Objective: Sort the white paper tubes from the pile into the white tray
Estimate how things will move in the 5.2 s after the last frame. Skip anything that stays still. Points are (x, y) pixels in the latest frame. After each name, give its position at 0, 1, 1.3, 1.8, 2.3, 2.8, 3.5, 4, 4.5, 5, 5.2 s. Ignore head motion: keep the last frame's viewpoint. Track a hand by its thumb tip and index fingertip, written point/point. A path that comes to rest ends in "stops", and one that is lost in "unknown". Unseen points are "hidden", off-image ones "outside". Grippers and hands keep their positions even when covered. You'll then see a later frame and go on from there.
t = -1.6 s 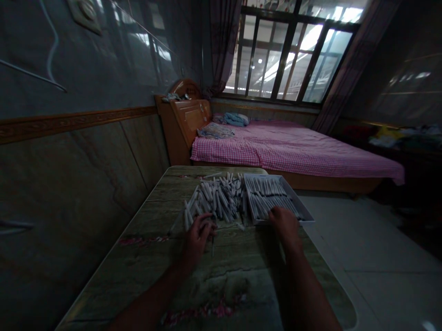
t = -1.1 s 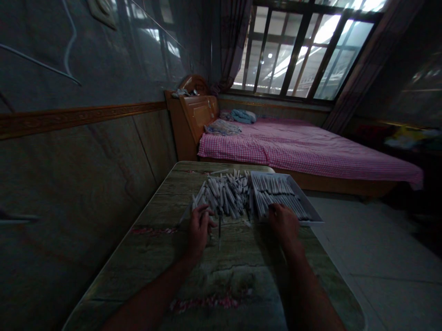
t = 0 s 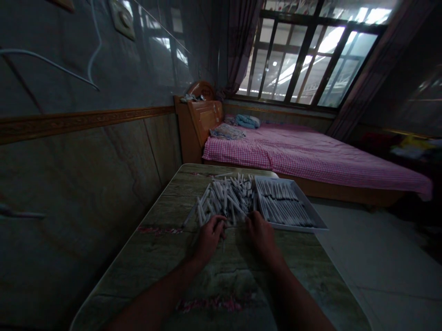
white paper tube: hidden (204, 212) (203, 212) (205, 212) (204, 213) (208, 212) (209, 213) (211, 215) (213, 216) stops
left hand: (224, 221)/(226, 221) (212, 212)/(212, 214) (211, 212)/(212, 214) (216, 213)/(215, 214) (211, 210)/(211, 214) (219, 213)/(217, 216) (213, 211)/(215, 212) (221, 216)/(219, 216) (223, 217)/(219, 217) (225, 220)/(222, 218) (225, 221)/(222, 219)
right hand: (248, 218)/(248, 219) (232, 228)/(227, 223) (226, 243)/(222, 241) (240, 241)/(235, 240) (239, 234)/(233, 228) (239, 232)/(232, 227) (239, 225)/(234, 220) (238, 225)/(235, 226) (239, 223)/(236, 221) (233, 226)/(232, 223) (231, 227)/(233, 227)

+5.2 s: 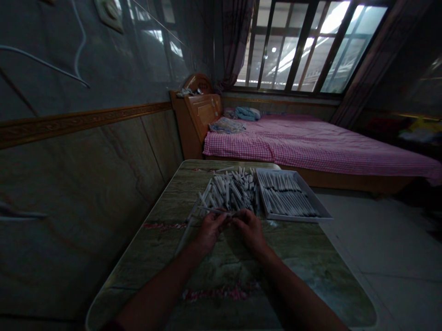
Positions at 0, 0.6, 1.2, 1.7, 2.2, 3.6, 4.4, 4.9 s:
right hand: (234, 220)/(235, 220) (236, 220)/(234, 221) (235, 218)/(234, 227) (237, 216)/(237, 229) (235, 217)/(237, 231) (235, 218)/(237, 228) (245, 216)/(243, 217) (261, 221)/(256, 222)

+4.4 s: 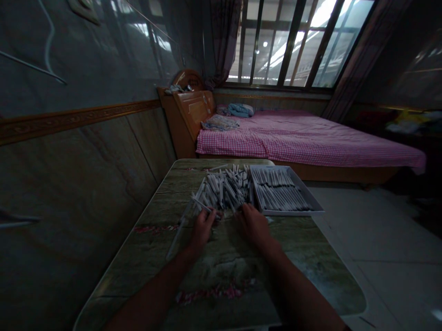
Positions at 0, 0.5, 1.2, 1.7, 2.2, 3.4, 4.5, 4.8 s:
white paper tube: (205, 206) (207, 210) (230, 213) (231, 213) (230, 215) (221, 216) (290, 203) hidden
left hand: (218, 209)/(217, 212) (217, 217)/(221, 216) (221, 219)/(224, 220) stops
right hand: (239, 214)/(237, 215) (255, 218)/(251, 219) (247, 212)/(243, 208) (247, 211)/(242, 208) (245, 212)/(240, 208) (228, 221)/(225, 224) (288, 206)/(289, 209) (283, 202)/(283, 203)

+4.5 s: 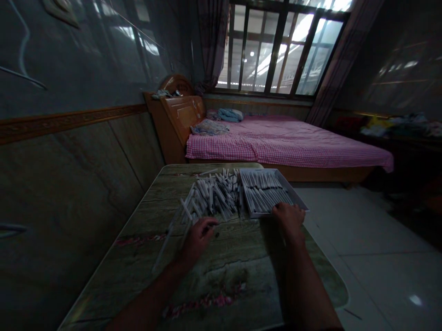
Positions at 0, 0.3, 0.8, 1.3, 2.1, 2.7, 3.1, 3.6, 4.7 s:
white paper tube: hidden hidden hidden hidden (203, 219) (207, 221) (198, 214) (193, 213) (201, 217)
left hand: (215, 228)/(219, 225) (228, 257)/(236, 237) (218, 236)/(220, 222) (209, 228)/(218, 217) (207, 221)/(211, 218) (212, 218)/(213, 219) (201, 212)/(202, 213) (191, 210)/(194, 211) (208, 216)/(207, 217)
right hand: (276, 207)/(277, 210) (271, 204)/(272, 205) (225, 217)/(227, 217) (229, 218)/(230, 220) (235, 211)/(234, 208) (236, 209)/(236, 211) (238, 213)/(239, 218) (240, 219)/(241, 222) (226, 224)/(231, 229)

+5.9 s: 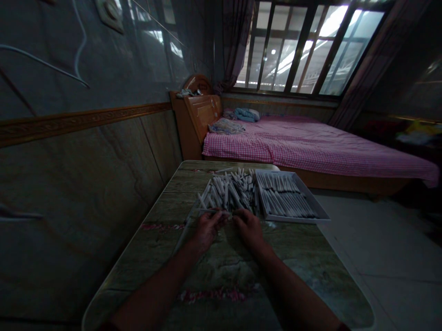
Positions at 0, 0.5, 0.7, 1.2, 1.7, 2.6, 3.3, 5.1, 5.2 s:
white paper tube: (216, 212) (216, 212) (215, 212) (216, 212) (218, 213) (214, 211) (216, 215) (226, 217) (229, 214)
left hand: (223, 211)/(220, 211) (225, 213)/(221, 212) (225, 214)/(222, 213) (227, 214)/(223, 213) (230, 215)/(225, 215) (226, 212)/(222, 214) (227, 213)/(223, 216) (227, 214)/(227, 217) (220, 213)/(223, 214)
right hand: (235, 218)/(232, 215) (233, 219)/(232, 217) (234, 219)/(232, 217) (236, 218)/(234, 219) (236, 220)/(235, 227) (236, 218)/(234, 225) (236, 220)/(233, 226) (232, 222)/(233, 228) (238, 215)/(236, 219)

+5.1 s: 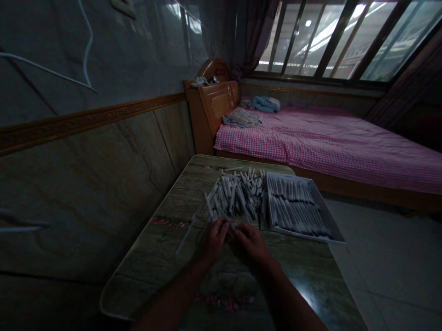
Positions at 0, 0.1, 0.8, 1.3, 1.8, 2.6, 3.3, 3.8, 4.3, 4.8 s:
white paper tube: (229, 223) (232, 221) (247, 216) (244, 217) (230, 219) (224, 224) (224, 228) (232, 218) (306, 218) hidden
left hand: (231, 223)/(231, 224) (224, 221)/(226, 221) (213, 221)/(216, 216) (215, 225)/(218, 222) (210, 217)/(208, 217) (210, 217)/(210, 219) (210, 217)/(213, 222) (207, 216)/(212, 213) (221, 220)/(221, 219) (223, 223)/(223, 222)
right hand: (235, 230)/(236, 236) (241, 225)/(240, 227) (248, 219)/(247, 219) (247, 222)/(245, 223) (245, 225)/(241, 223) (241, 231)/(235, 226) (233, 232)/(234, 242) (244, 227)/(245, 236) (305, 221)/(304, 220) (299, 221)/(299, 221)

